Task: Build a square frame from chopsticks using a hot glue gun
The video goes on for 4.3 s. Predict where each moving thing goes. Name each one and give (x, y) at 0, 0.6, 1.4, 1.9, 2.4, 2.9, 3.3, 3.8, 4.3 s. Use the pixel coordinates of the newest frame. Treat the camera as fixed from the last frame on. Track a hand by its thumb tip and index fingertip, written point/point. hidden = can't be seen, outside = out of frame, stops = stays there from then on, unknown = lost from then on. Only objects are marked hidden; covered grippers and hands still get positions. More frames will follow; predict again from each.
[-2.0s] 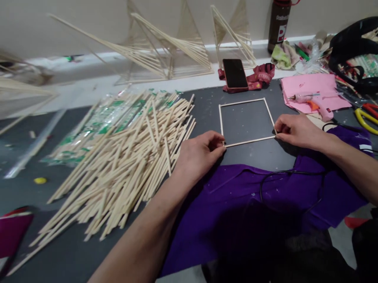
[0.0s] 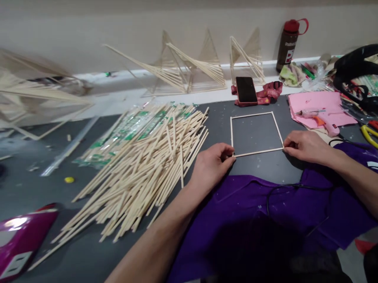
left hand: (232, 158)/(233, 154) (228, 156)/(230, 153) (231, 155)/(231, 160) (232, 155)/(231, 161) (231, 156)/(228, 160) (232, 155)/(232, 159) (231, 156)/(232, 160) (232, 155)/(233, 160) (227, 153)/(226, 156)

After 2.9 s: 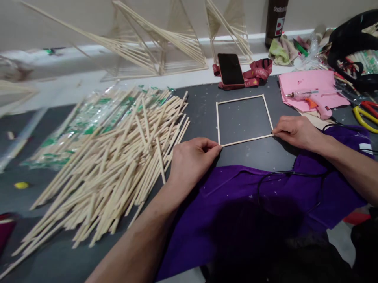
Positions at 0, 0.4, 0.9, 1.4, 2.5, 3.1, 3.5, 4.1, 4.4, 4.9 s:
left hand: (219, 145)/(219, 149) (217, 146)/(219, 150) (219, 145)/(221, 149) (213, 142)/(213, 146) (222, 120)/(218, 120) (218, 124)/(217, 118) (218, 123)/(215, 118) (208, 104)/(216, 101) (217, 104)/(222, 104) (218, 103)/(222, 104)
right hand: (276, 132)/(273, 138) (275, 132)/(274, 139) (276, 132)/(275, 139) (281, 129)/(278, 133) (269, 116)/(270, 109) (270, 117)/(267, 107) (273, 118)/(270, 112) (273, 117)/(270, 117) (272, 118)/(270, 118) (270, 105)/(265, 99)

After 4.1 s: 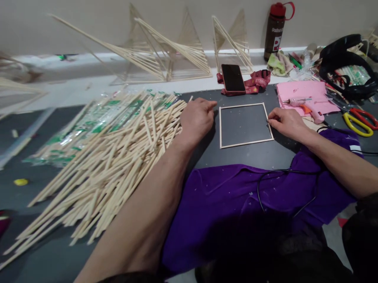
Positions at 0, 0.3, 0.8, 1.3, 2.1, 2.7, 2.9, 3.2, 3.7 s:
left hand: (211, 109)/(218, 106) (219, 109)/(223, 110) (220, 108)/(224, 109) (217, 109)/(221, 109) (218, 109)/(219, 113) (218, 110)/(220, 112) (219, 110)/(221, 113) (215, 111)/(220, 110) (211, 112)/(217, 109)
right hand: (270, 121)/(268, 121) (270, 122)/(268, 122) (268, 110)/(264, 105) (263, 107)/(262, 108) (261, 108)/(261, 109) (261, 109)/(261, 110) (261, 109)/(261, 110) (262, 109)/(261, 109) (263, 108)/(260, 107)

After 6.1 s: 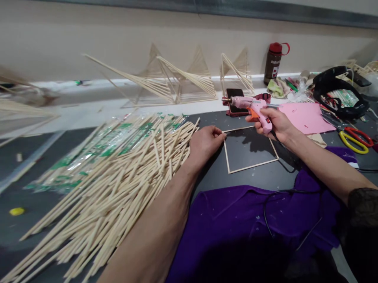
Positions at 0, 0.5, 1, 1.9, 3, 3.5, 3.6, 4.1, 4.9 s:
L-shaped chopstick pair: (241, 169) (241, 169) (241, 169) (241, 169) (241, 169) (240, 171) (237, 173) (235, 174) (238, 173)
pink hot glue gun: (253, 106) (254, 101) (261, 92) (252, 95) (255, 107) (244, 119) stops
left hand: (223, 135)/(222, 135) (220, 128)/(220, 129) (235, 120)/(231, 122) (272, 134)/(260, 132) (225, 142)/(222, 146) (224, 145)/(221, 150) (223, 145)/(221, 150) (222, 146)/(221, 145) (225, 146)/(224, 145)
right hand: (258, 111)/(249, 110) (260, 102)/(248, 105) (264, 93)/(257, 102) (256, 98)/(245, 107) (247, 115)/(250, 117) (243, 130)/(245, 131) stops

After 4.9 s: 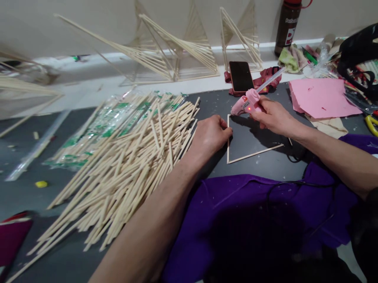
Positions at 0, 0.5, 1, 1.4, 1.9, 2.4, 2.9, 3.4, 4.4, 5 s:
pink hot glue gun: (249, 101) (250, 101) (251, 100) (252, 101) (254, 99) (255, 101) stops
right hand: (248, 111)/(251, 114) (248, 111)/(250, 112) (251, 111)/(251, 112) (251, 112)/(253, 112) (254, 109)/(256, 111) (256, 113)/(255, 112) (257, 112)/(259, 112) stops

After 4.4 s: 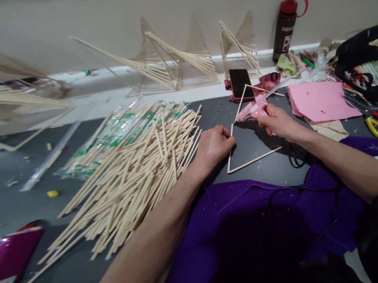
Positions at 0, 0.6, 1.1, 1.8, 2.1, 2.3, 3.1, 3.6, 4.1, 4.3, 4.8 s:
L-shaped chopstick pair: (246, 86) (246, 86) (246, 86) (246, 86) (246, 86) (246, 86) (246, 86) (246, 86) (240, 113) (237, 113) (231, 107)
pink hot glue gun: (256, 108) (256, 108) (256, 107) (257, 105) (260, 100) (261, 97) (325, 92) (325, 102) (325, 102) (325, 102) hidden
right hand: (256, 119)/(258, 118) (256, 119)/(258, 118) (258, 119)/(259, 119) (256, 113)/(256, 115) (261, 105)/(256, 109) (264, 102)/(258, 107) (317, 98)/(313, 100) (278, 108)/(275, 111) (244, 106)/(245, 110) (243, 106)/(246, 112) (243, 102)/(240, 107)

